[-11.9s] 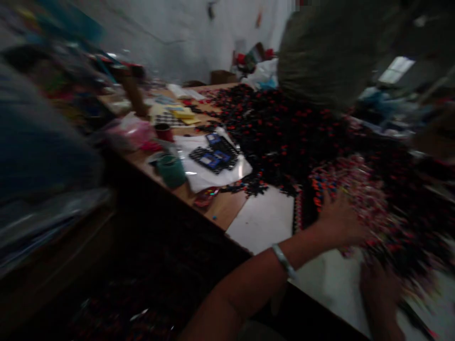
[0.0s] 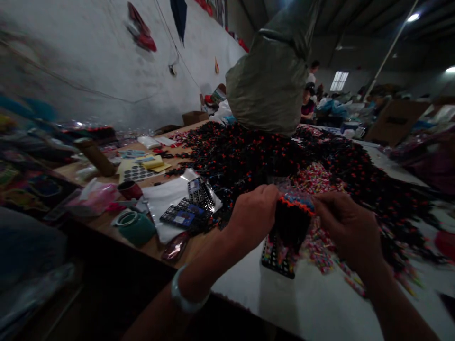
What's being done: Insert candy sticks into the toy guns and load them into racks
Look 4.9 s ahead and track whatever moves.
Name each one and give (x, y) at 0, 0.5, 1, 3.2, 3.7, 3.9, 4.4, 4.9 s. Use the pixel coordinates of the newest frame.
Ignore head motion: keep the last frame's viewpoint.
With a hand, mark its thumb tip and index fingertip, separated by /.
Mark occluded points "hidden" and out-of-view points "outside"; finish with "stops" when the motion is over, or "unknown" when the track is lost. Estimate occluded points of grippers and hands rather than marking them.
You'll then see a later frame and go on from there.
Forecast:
black rack filled with toy guns: (287, 232) (189, 304) outside hidden hidden hidden hidden hidden
clear plastic bag: (293, 189) (215, 312) outside hidden hidden hidden hidden hidden
black toy gun with orange tip: hidden hidden hidden hidden hidden hidden (371, 275) (308, 240)

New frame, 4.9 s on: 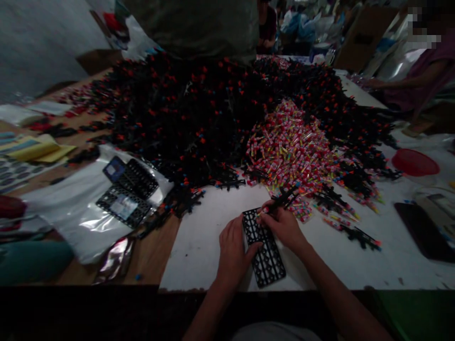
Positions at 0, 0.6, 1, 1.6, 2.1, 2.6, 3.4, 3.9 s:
black plastic grid rack: (264, 248) (263, 258) (261, 244) (268, 248) (270, 249) (269, 258) (266, 264) (269, 248)
black toy gun with orange tip: (283, 200) (245, 213) (246, 204) (252, 210) (254, 211) (253, 211) (252, 207) (255, 200)
black toy gun with orange tip: hidden hidden hidden (314, 191) (280, 204) (268, 207) (256, 218) (257, 212)
left hand: (257, 242)/(243, 217) (251, 239)/(241, 216) (254, 231)/(239, 210) (252, 218)/(251, 211) (257, 229)/(251, 209) (254, 229)/(253, 211) (251, 228)/(252, 211) (258, 226)/(252, 210)
right hand: (262, 213)/(263, 210) (242, 213)/(241, 209) (303, 200)/(298, 195) (308, 204)/(306, 203) (290, 218)/(293, 211) (255, 217)/(255, 210) (254, 219)/(253, 220) (343, 213)/(337, 211)

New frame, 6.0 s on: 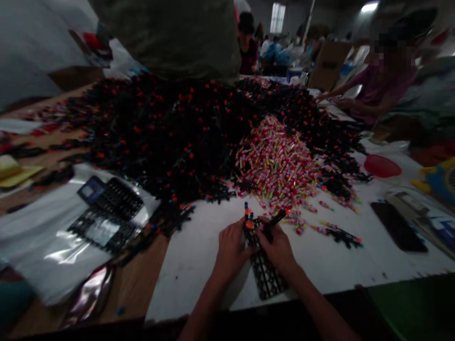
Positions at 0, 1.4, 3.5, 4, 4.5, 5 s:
black plastic grid rack: (267, 263) (265, 254) hidden hidden (261, 245) (264, 251)
black toy gun with orange tip: (273, 223) (262, 224) stops
black toy gun with orange tip: (343, 237) (322, 211) hidden hidden hidden (263, 233)
bunch of black toy guns: hidden hidden (337, 179) (308, 187) (315, 189) (296, 211)
right hand: (260, 234)/(257, 222) (327, 230)/(324, 226) (336, 188)/(338, 181) (306, 199)/(302, 187) (312, 197)/(310, 190) (307, 218)/(307, 217)

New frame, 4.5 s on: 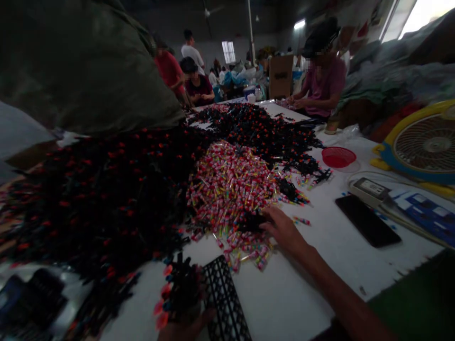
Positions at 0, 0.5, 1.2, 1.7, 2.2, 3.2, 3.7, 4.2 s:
black plastic grid rack: (225, 301) (227, 310) (232, 325) (230, 315) (231, 319) (224, 315) (228, 319) (233, 336)
bunch of black toy guns: (252, 223) (239, 254) (239, 254) (239, 254) hidden hidden hidden hidden
black toy gun with orange tip: hidden hidden (205, 263) (212, 255) stops
black toy gun with orange tip: hidden hidden hidden hidden (219, 256) (214, 266) stops
black toy gun with orange tip: hidden hidden hidden hidden (253, 227) (261, 224) (259, 226) (234, 285)
right hand: (265, 224)/(262, 215) (267, 250)/(269, 247) (213, 267)/(211, 263) (275, 248)/(274, 244) (216, 272)/(216, 270) (278, 231)/(277, 225) (277, 231)/(276, 227) (219, 298)/(218, 293)

